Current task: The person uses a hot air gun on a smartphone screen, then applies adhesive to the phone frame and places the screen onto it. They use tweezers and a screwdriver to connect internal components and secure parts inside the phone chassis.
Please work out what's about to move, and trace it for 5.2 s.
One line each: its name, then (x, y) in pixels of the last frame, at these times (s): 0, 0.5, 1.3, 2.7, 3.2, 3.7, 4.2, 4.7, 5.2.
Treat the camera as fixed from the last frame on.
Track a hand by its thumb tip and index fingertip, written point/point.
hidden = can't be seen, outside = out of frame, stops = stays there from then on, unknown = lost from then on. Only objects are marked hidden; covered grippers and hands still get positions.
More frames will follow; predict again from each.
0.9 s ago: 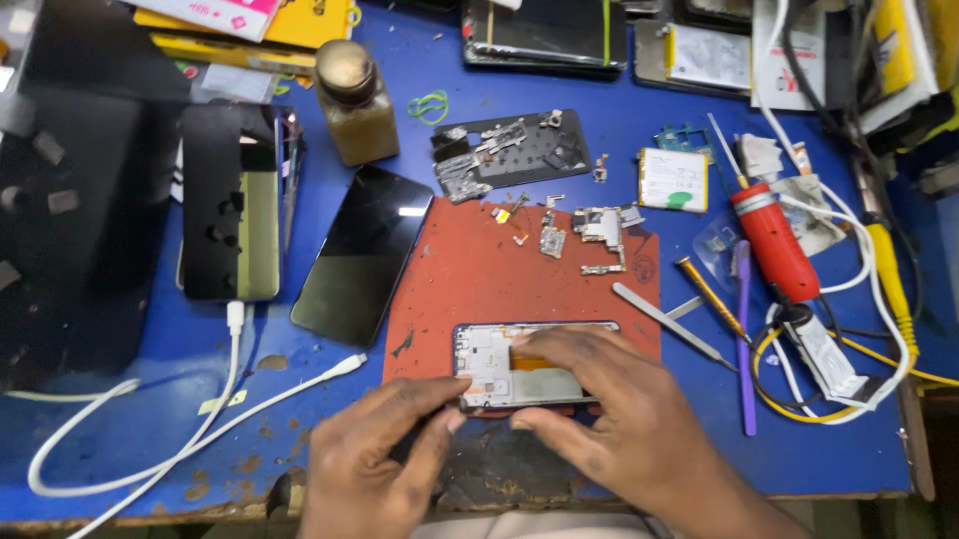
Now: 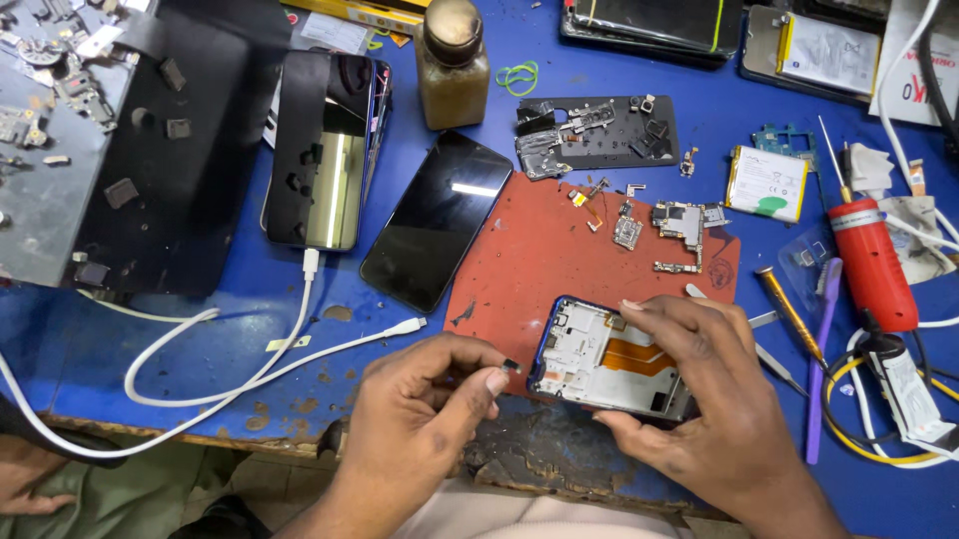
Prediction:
tiny black and silver phone component: (511, 365) (522, 378) (519, 385) (517, 380) (504, 379) (499, 375) (515, 377) (519, 382) hidden
left hand: (497, 376)/(502, 370) (508, 389)/(512, 377) (511, 387)/(513, 380) (516, 390)/(511, 351) (513, 387)/(512, 350) (510, 383)/(508, 340) (499, 373)/(520, 325) (510, 381)/(520, 328) (515, 389)/(523, 331)
right hand: (604, 416)/(632, 305) (597, 421)/(627, 313) (599, 421)/(622, 327) (604, 413)/(632, 345) (603, 414)/(630, 351) (603, 417)/(627, 363) (606, 421)/(640, 353) (603, 425)/(638, 359) (604, 428)/(648, 368)

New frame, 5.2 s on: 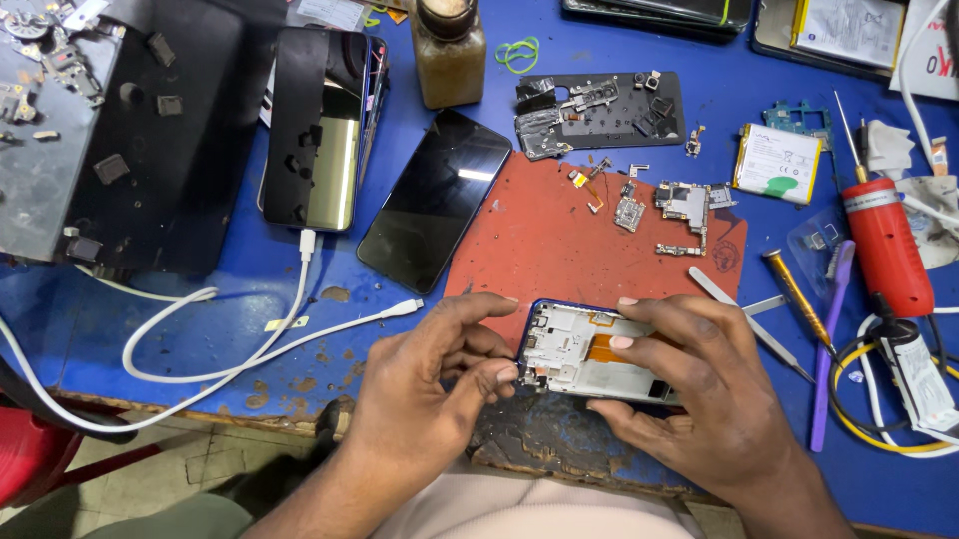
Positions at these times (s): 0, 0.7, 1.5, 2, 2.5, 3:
left hand: (501, 366)/(510, 308) (514, 371)/(501, 312) (526, 368)/(527, 308) (519, 355)/(516, 302) (518, 353)/(538, 327) (517, 352)/(514, 299)

